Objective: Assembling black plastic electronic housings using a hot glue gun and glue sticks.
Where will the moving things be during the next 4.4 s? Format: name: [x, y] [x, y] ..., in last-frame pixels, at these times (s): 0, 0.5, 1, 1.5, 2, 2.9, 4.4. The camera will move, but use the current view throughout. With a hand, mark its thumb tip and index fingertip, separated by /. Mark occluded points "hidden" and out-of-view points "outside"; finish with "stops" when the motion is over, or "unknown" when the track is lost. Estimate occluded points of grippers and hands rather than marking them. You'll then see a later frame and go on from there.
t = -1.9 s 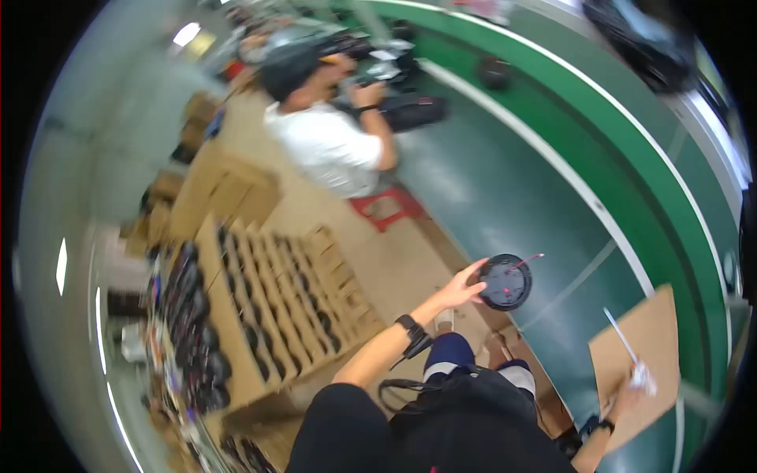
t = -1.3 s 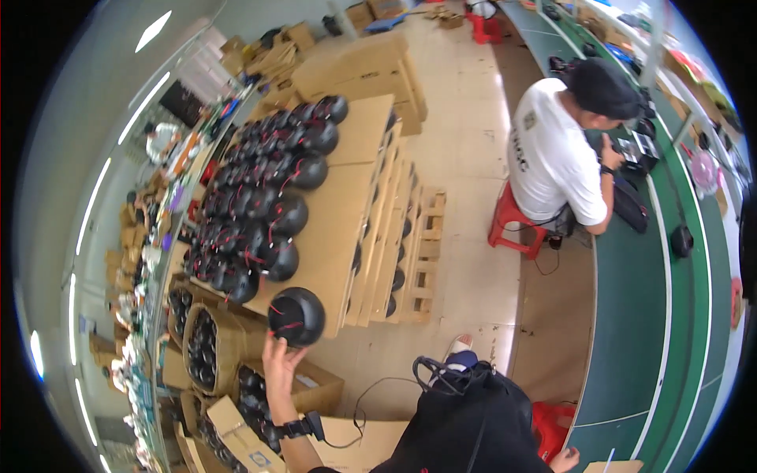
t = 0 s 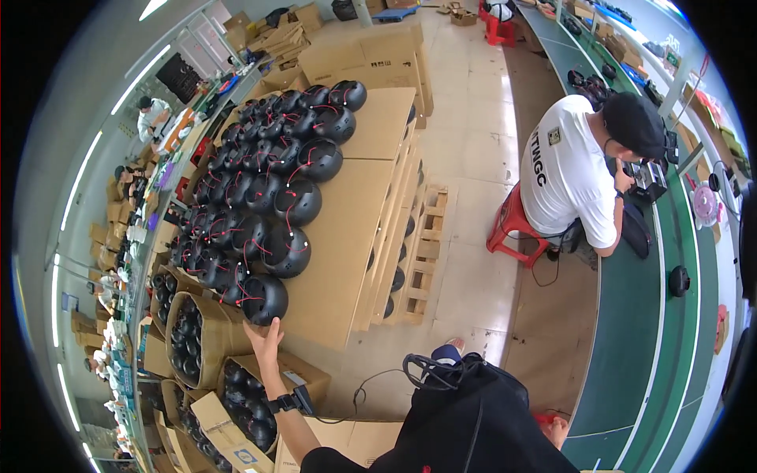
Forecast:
black round plastic housing with red wires: [678, 281] [678, 281] [678, 281] [678, 281] [678, 281] [672, 333] [614, 409]
white hot glue gun: hidden hidden hidden outside outside outside [632, 415]
left hand: [270, 320]/[244, 316] [298, 264]/[287, 272] [294, 261]/[282, 272] [420, 276]/[415, 275] [532, 315]/[533, 317] [660, 341]/[679, 318] [625, 402]/[628, 398]
right hand: [556, 419]/[555, 418] [546, 426]/[545, 425] [538, 429]/[537, 428] [541, 441]/[530, 448] outside outside [610, 442]/[609, 439]

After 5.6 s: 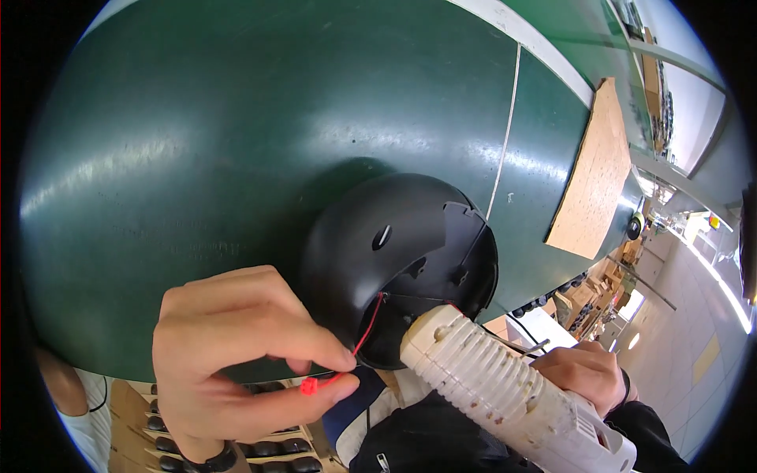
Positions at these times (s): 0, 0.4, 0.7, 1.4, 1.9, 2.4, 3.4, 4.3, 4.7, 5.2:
black round plastic housing with red wires: [400, 267] [398, 270] [394, 269] [392, 268] [392, 269] [392, 271] [384, 231] outside outside hidden
white hot glue gun: [520, 396] [562, 400] [558, 395] [549, 393] [554, 386] [543, 393] [645, 337] [633, 322] [621, 402] outside
left hand: [346, 380]/[329, 352] [476, 435]/[483, 396] [475, 398]/[479, 418] [472, 396]/[466, 414] [416, 410]/[382, 439] [435, 417]/[402, 435] [424, 323]/[339, 213] outside outside outside
right hand: [535, 418]/[528, 378] [558, 415]/[554, 386] [562, 419]/[558, 384] [557, 427]/[554, 384] [559, 419]/[556, 381] [552, 425]/[546, 390] [607, 366]/[607, 328] [584, 327]/[590, 280] [576, 403]/[594, 358] [517, 469]/[538, 444]

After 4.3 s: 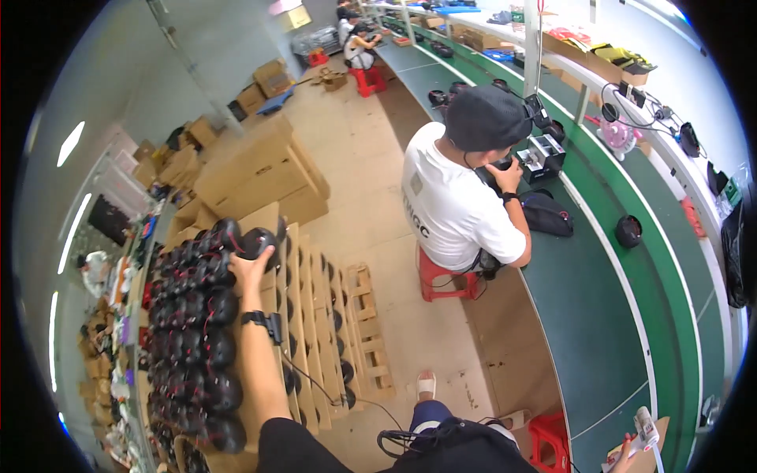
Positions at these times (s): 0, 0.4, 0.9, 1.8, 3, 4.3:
black round plastic housing with red wires: [259, 248] [258, 224] hidden hidden hidden hidden
black round plastic housing with red wires: [628, 231] [628, 231] [628, 231] [628, 232] [633, 364] hidden
white hot glue gun: [645, 430] [643, 435] [624, 446] outside [608, 431] [615, 428]
left hand: [272, 251]/[232, 254] [267, 221]/[236, 228] [334, 242]/[333, 229] [630, 246]/[623, 208] [613, 368]/[621, 368] [625, 371]/[628, 370]
right hand: [628, 435]/[633, 429] [624, 443]/[631, 438] [601, 453]/[610, 449] outside [610, 431]/[608, 431] [606, 427]/[610, 425]

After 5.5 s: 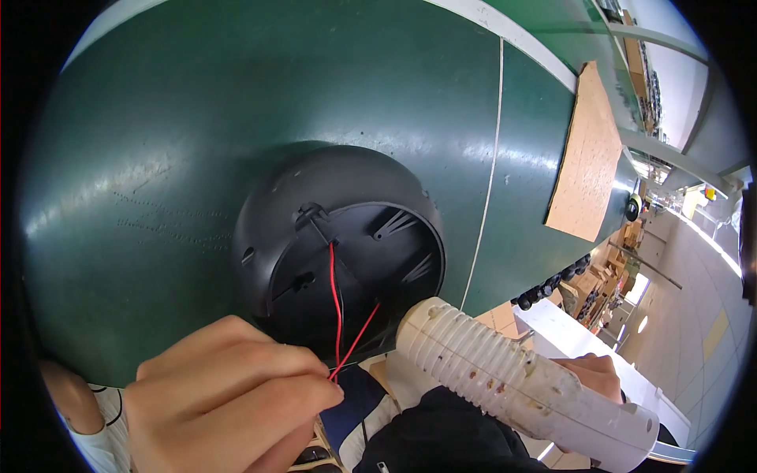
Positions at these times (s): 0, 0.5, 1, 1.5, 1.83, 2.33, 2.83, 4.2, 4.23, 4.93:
black round plastic housing with red wires: [341, 252] [339, 250] [343, 241] [346, 212] [345, 216] [342, 187] [320, 182] [336, 251] [337, 252] [344, 257]
white hot glue gun: [526, 384] [526, 390] [532, 373] [484, 384] [483, 377] [486, 374] [493, 373] [549, 365] [553, 359] [589, 295]
left hand: [333, 394]/[325, 396] [317, 383]/[318, 360] [260, 340]/[237, 308] [245, 223]/[247, 193] [238, 220]/[241, 193] [242, 332]/[195, 301] [276, 411]/[287, 396] [284, 320]/[302, 284] [285, 319]/[299, 281] [296, 357]/[294, 351]
right hand: [534, 418]/[530, 390] [519, 450]/[518, 380] [538, 396]/[529, 369] [508, 385]/[511, 355] [509, 379]/[513, 351] [513, 383]/[519, 354] [517, 379]/[521, 353] [549, 386]/[550, 354] [549, 384]/[551, 353] [570, 340]/[564, 304]

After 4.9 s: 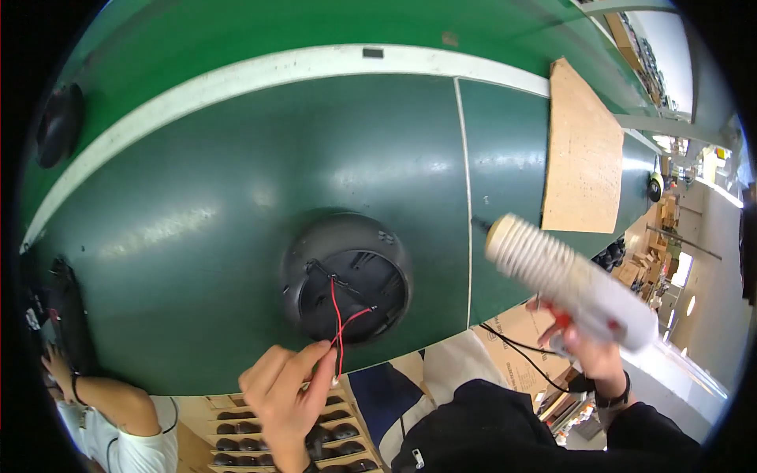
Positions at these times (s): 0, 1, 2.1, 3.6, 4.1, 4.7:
black round plastic housing with red wires: [345, 278] [332, 270] outside hidden hidden hidden
black round plastic housing with red wires: [59, 124] [59, 124] [59, 124] [59, 124] [108, 65] [344, 254]
white hot glue gun: [572, 287] [566, 188] hidden [571, 192] [579, 203] [588, 216]
left hand: [326, 351]/[322, 344] [300, 370]/[261, 348] outside [127, 230]/[89, 204] [135, 69]/[76, 75] [368, 302]/[280, 226]
right hand: [558, 330]/[551, 299] [549, 204]/[567, 195] [404, 278]/[394, 277] [549, 227]/[570, 209] [564, 236]/[584, 214] [589, 271]/[566, 238]

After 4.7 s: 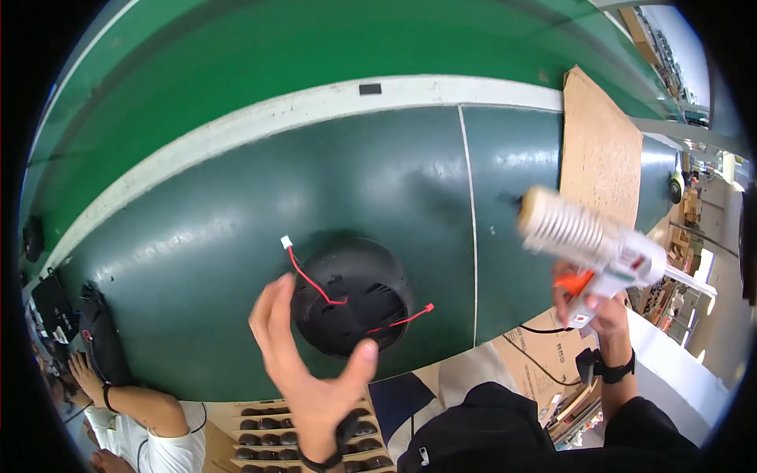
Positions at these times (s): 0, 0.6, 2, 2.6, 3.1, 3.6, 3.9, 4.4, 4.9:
black round plastic housing with red wires: [351, 298] [404, 295] [421, 299] [423, 299] [447, 307] [445, 313] [428, 295] [430, 300] [432, 293]
white hot glue gun: [595, 246] [506, 359] [495, 386] [503, 396] [517, 391] [521, 390] [524, 388] [524, 393] [639, 315]
left hand: [375, 336]/[294, 276] [389, 300]/[379, 282] [395, 373]/[386, 354] [320, 339]/[294, 286] [449, 297]/[455, 274] [446, 297]/[444, 287] [413, 348]/[422, 330] [357, 307]/[351, 259] [421, 341]/[382, 275]
right hand: [591, 303]/[572, 266] [519, 383]/[505, 350] [510, 383]/[509, 365] [518, 394]/[516, 374] [534, 396]/[534, 376] [535, 399]/[539, 381] [538, 400]/[542, 382] [539, 409]/[541, 385] [622, 354]/[618, 333]

